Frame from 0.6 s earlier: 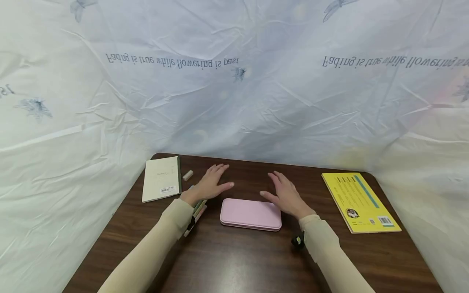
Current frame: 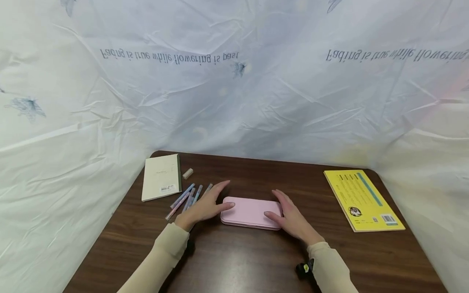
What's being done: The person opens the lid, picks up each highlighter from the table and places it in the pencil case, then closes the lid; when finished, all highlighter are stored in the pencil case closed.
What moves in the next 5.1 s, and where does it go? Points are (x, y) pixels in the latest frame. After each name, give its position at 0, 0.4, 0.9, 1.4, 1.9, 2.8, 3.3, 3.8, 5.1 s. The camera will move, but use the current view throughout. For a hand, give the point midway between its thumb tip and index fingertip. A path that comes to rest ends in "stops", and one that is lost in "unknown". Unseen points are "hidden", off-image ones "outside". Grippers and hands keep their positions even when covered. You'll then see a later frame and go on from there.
left hand: (232, 193) (233, 207) (233, 212) (232, 209) (238, 210) stops
right hand: (270, 203) (271, 213) (274, 216) stops

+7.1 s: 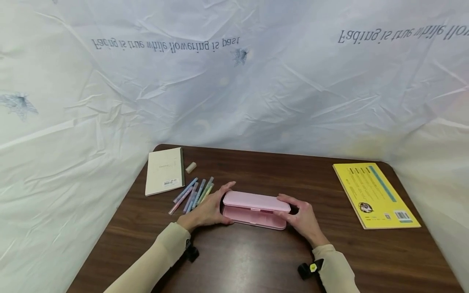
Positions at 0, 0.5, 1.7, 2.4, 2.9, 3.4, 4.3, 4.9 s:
pink pencil case: (256, 210) (255, 208) (257, 200) stops
left hand: (236, 203) (234, 202) (235, 203) (235, 204) (235, 204) (235, 205) (202, 182) (195, 198)
right hand: (278, 207) (282, 197) (282, 190) (281, 211) (281, 212) unknown

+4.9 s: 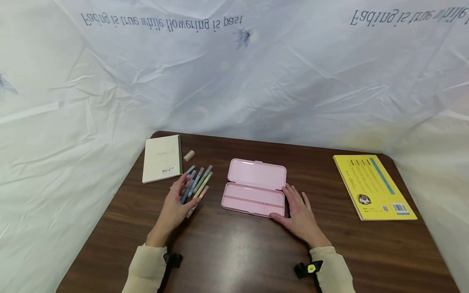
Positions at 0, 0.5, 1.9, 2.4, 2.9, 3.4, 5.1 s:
peach highlighter: (199, 199) (199, 199) (200, 198) (205, 190) (221, 188) (240, 193) (248, 206)
left hand: (193, 187) (192, 201) (193, 203) (198, 193) (216, 190) (236, 194) (243, 204)

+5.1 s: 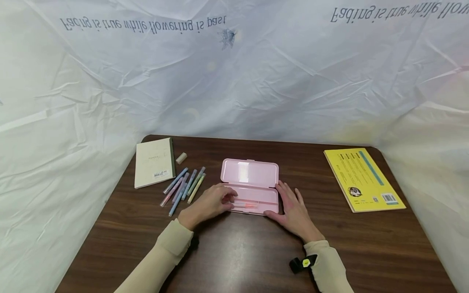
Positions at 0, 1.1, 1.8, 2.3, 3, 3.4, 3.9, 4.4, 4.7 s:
blue highlighter: (176, 181) (176, 181) (176, 181) (177, 179) (177, 177) (184, 174) (210, 185) (229, 194) (234, 198)
left hand: (236, 203) (197, 185) (163, 182) (165, 184) (166, 184) (173, 181) (201, 186) (219, 195) (226, 198)

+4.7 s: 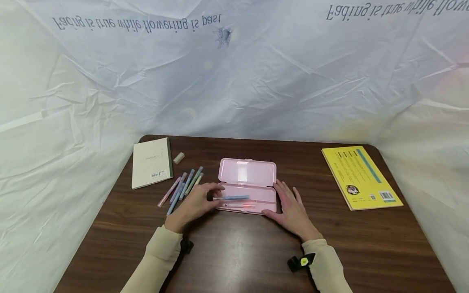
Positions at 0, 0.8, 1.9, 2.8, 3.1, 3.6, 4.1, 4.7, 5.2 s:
pink highlighter: (169, 192) (169, 192) (169, 192) (169, 192) (169, 192) (169, 189) (169, 186) (179, 176) (200, 174)
left hand: (223, 198) (229, 201) (172, 185) (160, 191) (162, 194) (161, 194) (159, 190) (169, 181) (189, 177)

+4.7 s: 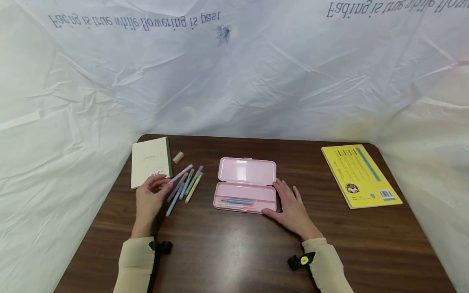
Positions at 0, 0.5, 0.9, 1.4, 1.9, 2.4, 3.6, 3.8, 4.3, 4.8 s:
pink highlighter: (179, 176) (199, 174) (212, 178) (230, 189) (235, 197) stops
left hand: (168, 181) (189, 177) (205, 179) (223, 189) (229, 195) (231, 199) (182, 181) (173, 182) (169, 188) (173, 189)

